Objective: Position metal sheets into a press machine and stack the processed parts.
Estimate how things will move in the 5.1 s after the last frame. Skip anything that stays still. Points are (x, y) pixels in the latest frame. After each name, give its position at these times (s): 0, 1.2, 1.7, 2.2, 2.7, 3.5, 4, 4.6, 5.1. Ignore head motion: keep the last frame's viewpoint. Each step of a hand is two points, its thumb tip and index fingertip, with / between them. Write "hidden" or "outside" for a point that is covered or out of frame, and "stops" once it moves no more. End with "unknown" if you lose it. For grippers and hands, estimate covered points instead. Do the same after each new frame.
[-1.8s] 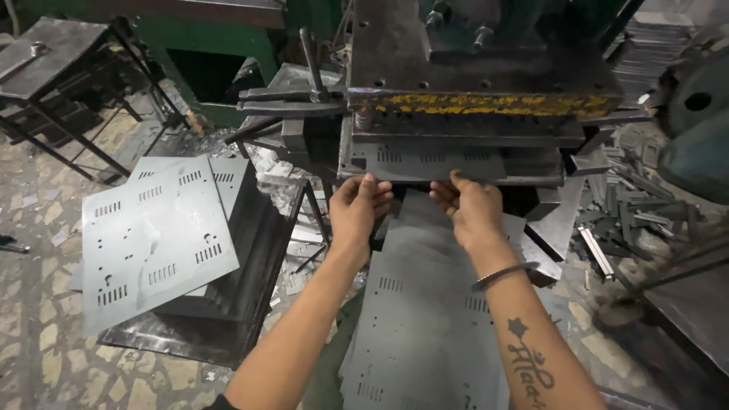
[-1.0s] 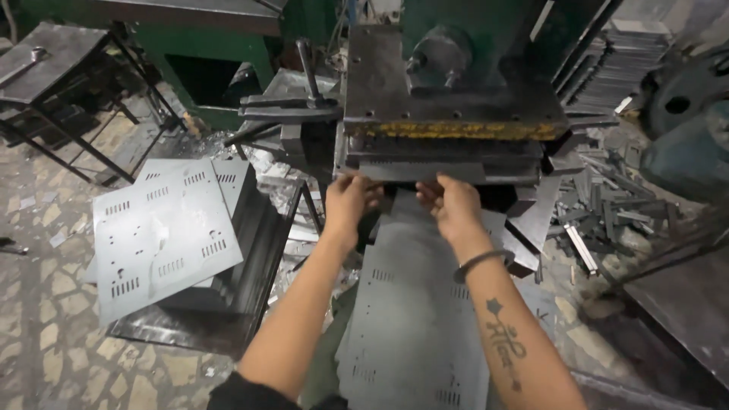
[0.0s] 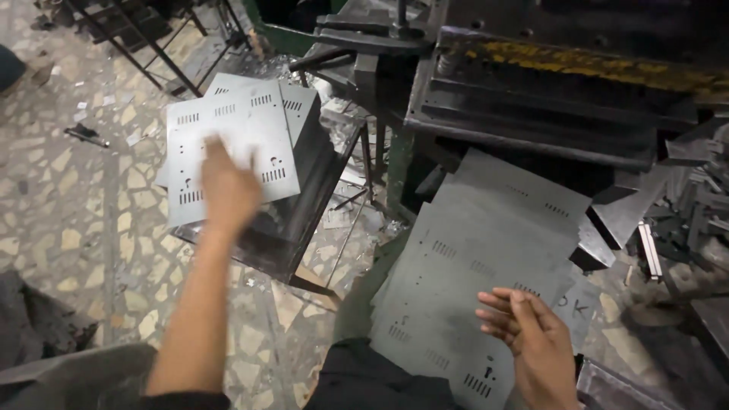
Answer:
gray slotted metal sheet: (230, 148) (549, 134) (575, 127) (528, 118) (525, 117) (511, 168) (484, 272) stops
gray slotted metal sheet: hidden (256, 132) (256, 132) (256, 132) (256, 132) (256, 132) (243, 133) (250, 166) (501, 163)
left hand: (252, 157)/(218, 137) (478, 141)/(475, 147) (500, 132)/(510, 136) (453, 129)/(461, 131) (452, 127)/(457, 128) (284, 82)/(292, 76) (182, 125)/(167, 143) (203, 224)/(209, 215) (432, 160)/(426, 168)
right hand: (519, 297)/(496, 295) (569, 161)/(563, 166) (593, 139)/(587, 146) (547, 133)/(541, 144) (547, 132)/(544, 143) (522, 245)/(503, 244) (513, 349)/(491, 341) (474, 308)/(453, 308) (514, 227)/(497, 223)

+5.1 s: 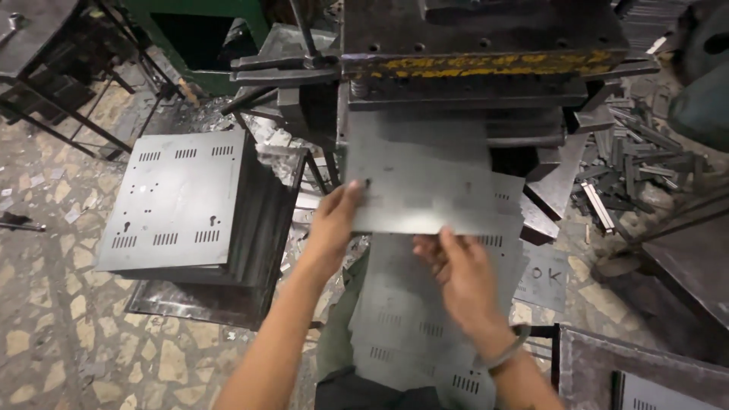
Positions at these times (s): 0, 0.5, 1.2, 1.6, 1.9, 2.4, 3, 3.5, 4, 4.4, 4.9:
gray slotted metal sheet: (418, 171) (462, 139) (475, 115) (468, 118) (437, 122) (438, 120) (444, 145) (433, 309) stops
gray slotted metal sheet: (177, 198) (177, 198) (177, 198) (177, 198) (177, 198) (177, 198) (177, 198) (177, 198) (171, 202) (164, 199) (143, 204)
left hand: (356, 182)/(357, 189) (406, 152)/(400, 156) (413, 134)/(414, 137) (407, 136)/(411, 138) (371, 141)/(378, 142) (373, 138)/(379, 140) (308, 135)/(311, 142) (210, 139)/(214, 138) (141, 223)/(93, 233) (110, 261)/(121, 267) (54, 356)/(107, 333)
right hand: (445, 227)/(432, 226) (493, 185)/(499, 204) (504, 124)/(502, 133) (499, 130)/(498, 138) (464, 129)/(470, 138) (467, 130)/(477, 140) (479, 185)/(463, 198) (482, 344)/(460, 346) (459, 305)/(440, 306) (435, 303)/(419, 309) unknown

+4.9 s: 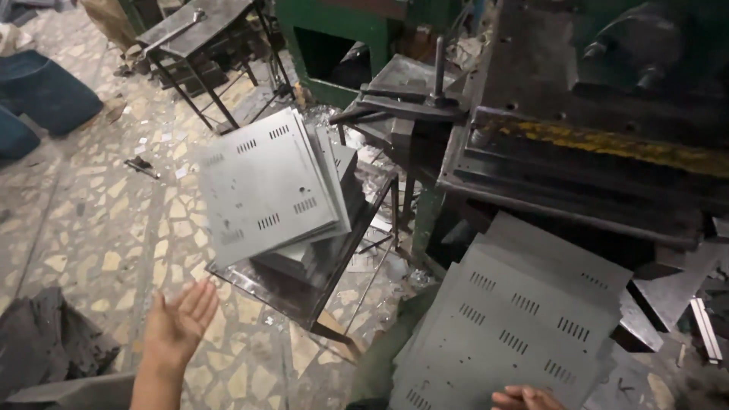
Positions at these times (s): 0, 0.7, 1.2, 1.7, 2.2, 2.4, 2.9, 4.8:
gray slotted metal sheet: (264, 187) (255, 231) (439, 219) (610, 219) (638, 214) (633, 214) (588, 200) (507, 393)
left hand: (156, 290)/(196, 285) (226, 292)/(242, 286) (360, 255)/(363, 247) (524, 219)/(515, 222) (553, 204)/(546, 204) (544, 205)/(539, 204) (495, 194)/(498, 199) (422, 270)/(417, 250)

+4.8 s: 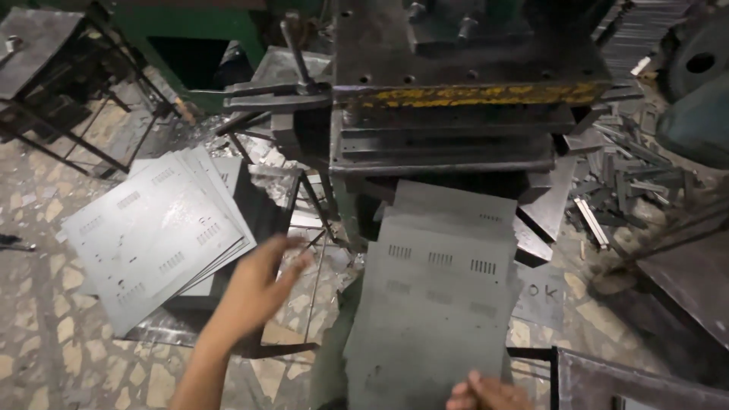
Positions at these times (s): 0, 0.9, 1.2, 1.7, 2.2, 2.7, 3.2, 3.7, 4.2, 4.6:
gray slotted metal sheet: (151, 235) (189, 237) (410, 212) (465, 142) (431, 146) (429, 145) (431, 151) (430, 148) (423, 153) (422, 343)
gray slotted metal sheet: hidden (156, 232) (156, 232) (156, 232) (156, 232) (156, 232) (156, 232) (156, 232) (156, 232) (122, 263)
left hand: (307, 261)/(302, 243) (108, 286)/(114, 273) (342, 209)/(350, 206) (401, 163)/(409, 165) (367, 169)/(374, 167) (364, 167)/(373, 168) (365, 165)/(373, 165) (379, 222)/(386, 224) (308, 245)/(314, 208) (73, 313)/(74, 327)
right hand: (477, 378)/(459, 391) (414, 333)/(401, 334) (430, 282)/(414, 265) (484, 154)/(480, 158) (445, 156)/(446, 163) (443, 155)/(444, 162) (446, 155)/(444, 158) (446, 217)/(437, 216) (435, 168)/(418, 183) (460, 363)/(442, 345)

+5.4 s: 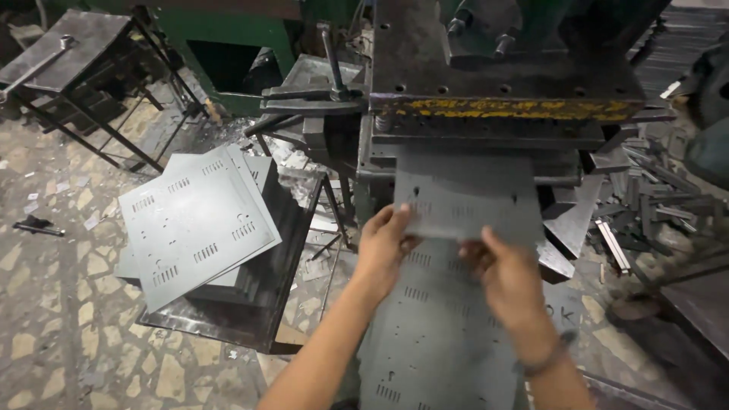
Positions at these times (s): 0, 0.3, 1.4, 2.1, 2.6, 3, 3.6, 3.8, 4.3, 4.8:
gray slotted metal sheet: (467, 191) (477, 159) (461, 157) (463, 161) (458, 244) (450, 342) stops
gray slotted metal sheet: (194, 222) (194, 222) (194, 222) (194, 222) (194, 222) (194, 222) (142, 284) (144, 275) (462, 217) (485, 156)
left hand: (402, 209)/(408, 207) (413, 174)/(412, 175) (393, 172)/(393, 172) (396, 168)/(391, 168) (374, 310)/(378, 280) (353, 222)/(334, 198) (85, 326)/(95, 330) (84, 381)/(69, 327) (389, 223)/(395, 219) (419, 172)/(423, 175)
right hand: (487, 231)/(477, 238) (491, 171)/(490, 178) (473, 167)/(471, 175) (473, 164)/(472, 172) (474, 334)/(451, 338) (483, 329)/(459, 328) (476, 336)/(452, 340) (463, 342)/(440, 346) (466, 278)/(450, 275) (492, 171)/(489, 175)

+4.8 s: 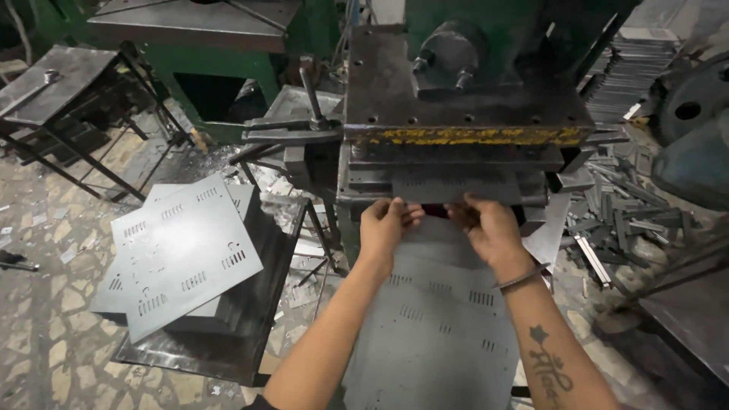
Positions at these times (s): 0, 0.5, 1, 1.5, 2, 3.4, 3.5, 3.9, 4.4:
gray slotted metal sheet: (456, 182) (436, 185) (433, 185) (434, 189) (444, 308) (446, 382) stops
gray slotted metal sheet: (185, 249) (185, 249) (185, 249) (185, 249) (185, 249) (239, 251) (292, 238) (380, 230) (461, 200)
left hand: (397, 198)/(402, 200) (373, 202)/(381, 205) (369, 204)/(378, 206) (372, 197)/(380, 199) (352, 368)/(361, 361) (161, 304)/(171, 299) (226, 284)/(235, 277) (317, 268)/(328, 263) (405, 219)/(405, 220)
right hand: (468, 194)/(466, 198) (444, 197)/(444, 203) (442, 196)/(442, 202) (445, 194)/(444, 196) (463, 400)/(442, 391) (423, 369)/(404, 371) (409, 368)/(392, 366) (435, 333)/(416, 318) (487, 218)/(483, 228)

